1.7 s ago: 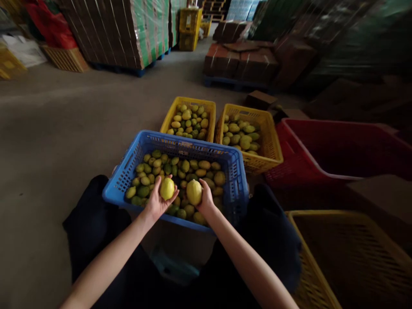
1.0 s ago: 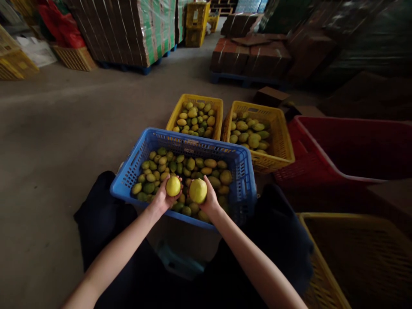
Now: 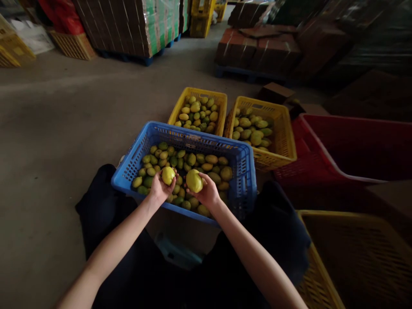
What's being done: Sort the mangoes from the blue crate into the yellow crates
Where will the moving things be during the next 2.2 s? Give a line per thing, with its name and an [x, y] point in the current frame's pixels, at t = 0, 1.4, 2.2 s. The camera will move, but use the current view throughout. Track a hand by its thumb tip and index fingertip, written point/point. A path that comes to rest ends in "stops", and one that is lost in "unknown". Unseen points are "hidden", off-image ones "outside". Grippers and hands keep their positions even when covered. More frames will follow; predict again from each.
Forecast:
small yellow mango: [168, 176] [179, 173] [178, 174]
left hand: [165, 171]/[172, 167] [178, 181]/[175, 165] [170, 171]/[172, 163]
right hand: [198, 172]/[192, 172] [193, 184]/[201, 166] [204, 180]/[200, 172]

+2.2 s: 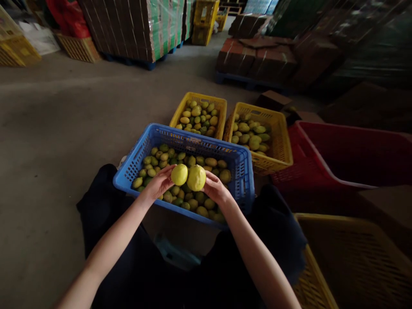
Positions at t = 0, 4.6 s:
right hand: [204, 180]/[201, 172] [268, 157]/[268, 157]

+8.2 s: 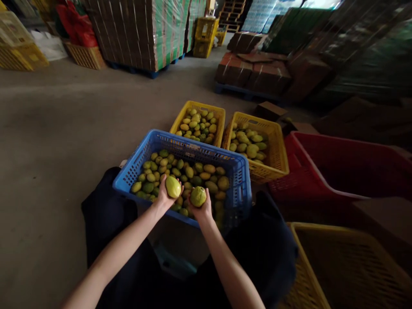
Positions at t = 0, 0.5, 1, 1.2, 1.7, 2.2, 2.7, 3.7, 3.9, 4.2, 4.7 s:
bumpy yellow-green mango: [198, 197] [197, 197] [191, 196] [190, 197] [190, 200] [187, 199] [183, 208] [217, 184] [213, 183] [209, 183] [207, 177]
long light green mango: [173, 186] [171, 186] [174, 196] [173, 198] [172, 198] [172, 196] [169, 199] [181, 173] [180, 173] [181, 169] [186, 161]
left hand: [165, 176]/[173, 177] [165, 180]/[172, 178] [171, 183]/[179, 188] [171, 184]/[180, 190] [171, 181]/[177, 186] [169, 183]/[177, 183] [168, 187]/[173, 185] [183, 160]/[188, 160] [181, 160]/[187, 161] [175, 159]/[187, 158] [183, 153]/[196, 158]
right hand: [204, 187]/[199, 188] [202, 186]/[195, 189] [184, 201]/[191, 187] [181, 205]/[189, 188] [180, 208]/[187, 192] [189, 196]/[188, 189] [183, 194]/[183, 198] [218, 169]/[212, 172] unknown

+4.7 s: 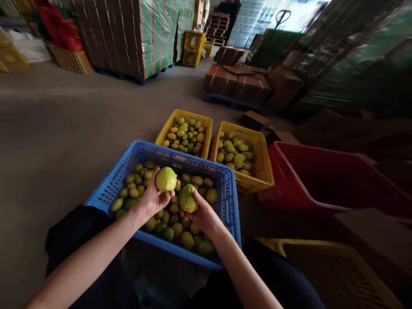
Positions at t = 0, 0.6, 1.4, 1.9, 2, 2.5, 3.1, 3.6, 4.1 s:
bumpy yellow-green mango: [188, 198] [207, 193] [212, 197] [208, 201] [205, 198] [203, 201] [204, 208] [204, 206] hidden
long light green mango: [166, 179] [181, 187] [170, 180] [169, 186] [170, 188] [172, 200] [173, 200] [171, 196] [159, 189]
left hand: [162, 170]/[177, 175] [187, 206]/[181, 179] [164, 172]/[177, 174] [168, 176]/[178, 175] [170, 178]/[178, 175] [169, 187]/[174, 190] [173, 187]/[184, 189] [168, 185]/[177, 182] [150, 180]/[154, 181]
right hand: [192, 191]/[185, 192] [197, 201]/[207, 182] [215, 188]/[209, 187] [213, 189]/[206, 188] [211, 188]/[206, 188] [205, 188]/[199, 191] [210, 190]/[197, 192] [207, 193]/[199, 190] unknown

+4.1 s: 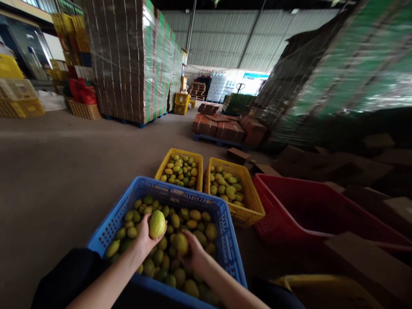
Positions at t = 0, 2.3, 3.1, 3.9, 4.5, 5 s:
long light green mango: [157, 224] [229, 180] stops
oval green-yellow mango: hidden hidden [164, 230] [138, 217] stops
left hand: [154, 211]/[157, 211] [174, 226]/[172, 218] [171, 234]/[165, 229] [133, 206]/[140, 203] [130, 204]/[136, 202] [130, 204]/[137, 203]

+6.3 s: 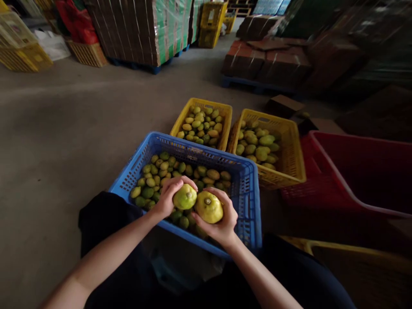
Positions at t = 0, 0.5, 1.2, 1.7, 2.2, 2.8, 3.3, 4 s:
oval green-yellow mango: [184, 197] [185, 198] [186, 189] [186, 190] [186, 194] [187, 194] [183, 187] [178, 180]
large yellow mango: [209, 207] [210, 210] [204, 204] [203, 206] [212, 210] [211, 210] [215, 203] [218, 197]
left hand: [182, 181]/[192, 189] [185, 183]/[195, 192] [182, 179]/[186, 179] [182, 182]/[186, 182] [182, 175]/[189, 175] [182, 176]/[189, 177] [178, 174]/[185, 174] [173, 171]/[182, 171]
right hand: [194, 211]/[209, 191] [193, 213]/[209, 194] [205, 190]/[203, 193] [204, 192]/[202, 194] [209, 206]/[208, 194] [208, 202]/[208, 194] unknown

